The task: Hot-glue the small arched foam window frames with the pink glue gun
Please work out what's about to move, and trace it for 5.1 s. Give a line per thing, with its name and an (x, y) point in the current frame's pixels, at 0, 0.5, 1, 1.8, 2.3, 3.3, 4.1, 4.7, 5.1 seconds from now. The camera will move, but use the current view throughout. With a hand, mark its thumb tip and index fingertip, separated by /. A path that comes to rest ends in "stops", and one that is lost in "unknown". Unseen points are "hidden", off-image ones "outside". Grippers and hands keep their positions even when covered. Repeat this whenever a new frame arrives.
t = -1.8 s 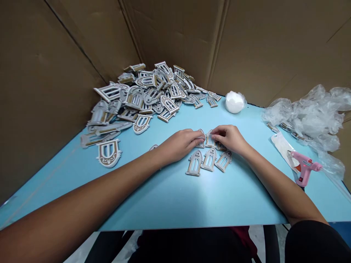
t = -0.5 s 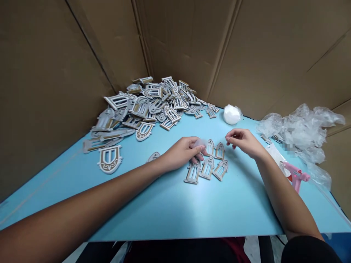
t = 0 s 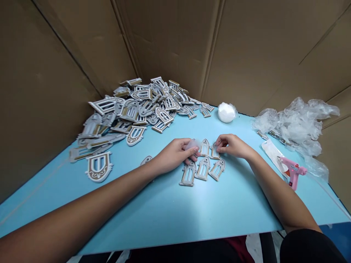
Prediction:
stack of translucent plastic panes: (193, 146) (193, 146) (193, 147) (195, 149) (198, 155) (195, 155) (190, 150) (191, 154) (190, 154)
left hand: (204, 150)/(197, 153) (204, 150)/(197, 153) (204, 150)/(199, 155) (203, 152)/(199, 161) (201, 157)/(198, 165) (203, 162)/(198, 163) (198, 153)/(199, 156) (198, 156)/(198, 162) (199, 158)/(199, 159)
right hand: (217, 151)/(217, 148) (217, 150)/(215, 149) (218, 151)/(218, 149) (211, 160)/(209, 157) (207, 169)/(202, 166) (204, 165)/(206, 159) (194, 170)/(190, 167) (192, 174)/(187, 174) (198, 170)/(200, 167)

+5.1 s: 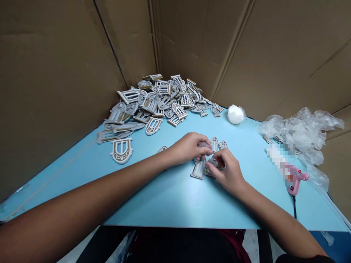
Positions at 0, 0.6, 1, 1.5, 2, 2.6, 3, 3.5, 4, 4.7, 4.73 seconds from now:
stack of translucent plastic panes: (203, 147) (211, 155) hidden hidden hidden hidden hidden hidden hidden hidden hidden
left hand: (212, 152)/(211, 153) (220, 163)/(212, 160) (218, 162)/(215, 165) (217, 170)/(215, 172) (217, 169)/(215, 172) (218, 170)/(216, 171) (221, 163)/(222, 151) (213, 154)/(213, 129) (207, 179)/(221, 152) (219, 181)/(228, 176) (219, 181)/(226, 178)
right hand: (209, 162)/(211, 160) (224, 157)/(225, 159) (233, 159)/(233, 157) (227, 166)/(226, 164) (228, 167)/(226, 166) (226, 167)/(228, 167) (225, 164)/(222, 158) (225, 131)/(226, 133) (242, 112)/(243, 112) (278, 190)/(284, 209) (280, 192)/(288, 213)

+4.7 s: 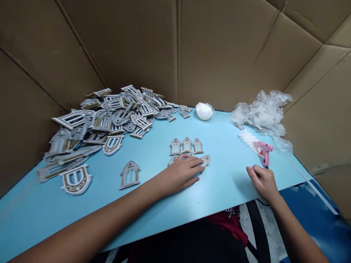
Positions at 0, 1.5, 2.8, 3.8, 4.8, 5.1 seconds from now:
pink hot glue gun: (265, 150) (265, 150) (265, 150) (242, 130) (217, 156) (215, 156)
small arched foam window frame: (205, 161) (205, 161) (205, 161) (205, 161) (189, 140) (190, 141)
left hand: (198, 177)/(205, 172) (200, 180)/(202, 173) (204, 145)/(203, 140) (200, 176)/(204, 163) (189, 157)/(192, 137) (190, 158)/(193, 138)
right hand: (248, 168)/(258, 182) (232, 160)/(229, 159) (263, 163)/(270, 174) (234, 131)/(234, 130) (216, 155)/(211, 157) (216, 153)/(211, 156)

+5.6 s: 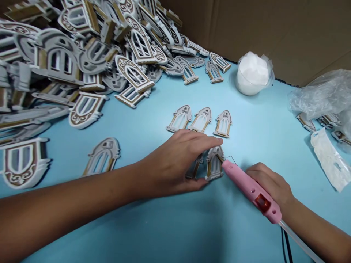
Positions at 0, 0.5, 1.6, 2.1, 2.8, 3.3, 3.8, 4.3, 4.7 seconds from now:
pink hot glue gun: (252, 191) (252, 193) (252, 193) (253, 193) (277, 164) (287, 159) (285, 159) (269, 189) (253, 195)
small arched foam window frame: (214, 164) (215, 165) (215, 165) (215, 164) (213, 167) (214, 169) (213, 163) (210, 162) (213, 175)
left hand: (208, 173)/(222, 145) (206, 175)/(221, 145) (207, 175)/(221, 146) (207, 176)/(220, 145) (207, 184)/(223, 155) (200, 167)/(220, 146) (209, 181)/(204, 159) (204, 177)/(214, 147) (212, 182)/(225, 163)
right hand: (255, 180)/(242, 183) (256, 179)/(244, 184) (256, 181)/(245, 187) (257, 181)/(244, 187) (260, 164)/(258, 162) (262, 159)/(260, 154) (262, 158)/(260, 153) (252, 180)/(251, 183) (250, 184)/(245, 190)

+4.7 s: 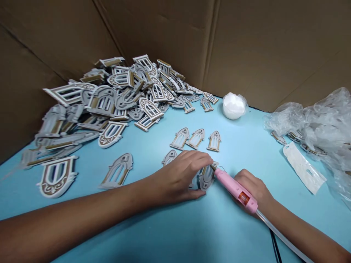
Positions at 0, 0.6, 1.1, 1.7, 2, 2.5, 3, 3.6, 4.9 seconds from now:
pink hot glue gun: (236, 190) (236, 190) (237, 188) (236, 186) (247, 166) (258, 156) (270, 149) stops
small arched foam window frame: (206, 176) (207, 175) (207, 174) (207, 172) (205, 173) (205, 173) (205, 173) (208, 179) (269, 117)
small arched foam window frame: (214, 141) (214, 141) (214, 141) (214, 141) (214, 141) (214, 141) (214, 141) (214, 141) (210, 181)
left hand: (206, 186)/(214, 165) (205, 187)/(213, 163) (204, 186)/(212, 163) (203, 185)/(210, 160) (203, 191)/(212, 159) (191, 140)/(195, 139) (194, 187)/(206, 166) (192, 190)/(213, 164) (203, 199)/(216, 177)
right hand: (236, 186)/(233, 192) (237, 187)/(236, 194) (237, 186)/(237, 195) (234, 187)/(234, 192) (241, 171)/(241, 172) (247, 159)/(246, 160) (261, 149)/(255, 153) stops

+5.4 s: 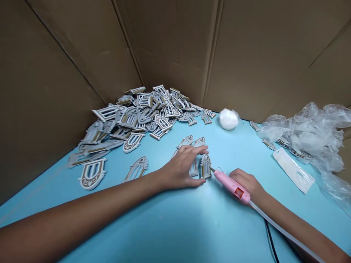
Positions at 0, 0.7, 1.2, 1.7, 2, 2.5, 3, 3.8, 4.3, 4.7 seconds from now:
pink hot glue gun: (232, 186) (230, 185) (230, 185) (230, 183) (245, 161) (247, 161) (246, 161) (233, 185) (232, 189) (233, 189)
small arched foam window frame: (205, 167) (208, 171) (208, 171) (207, 170) (207, 173) (207, 173) (206, 174) (205, 171) (207, 175) (207, 175)
left hand: (203, 179)/(208, 149) (205, 185)/(211, 157) (205, 184)/(211, 157) (205, 183)/(210, 155) (205, 191)/(214, 165) (200, 179)/(212, 160) (200, 185)/(201, 168) (204, 185)/(209, 162) (207, 186)/(209, 171) (208, 187)/(208, 172)
right hand: (232, 183)/(230, 187) (230, 184)/(232, 190) (229, 184)/(233, 190) (229, 184)/(228, 186) (240, 165)/(240, 168) (240, 164)/(241, 168) (239, 164)/(240, 167) (231, 185)/(231, 191) (234, 184)/(234, 195) (233, 184)/(234, 194)

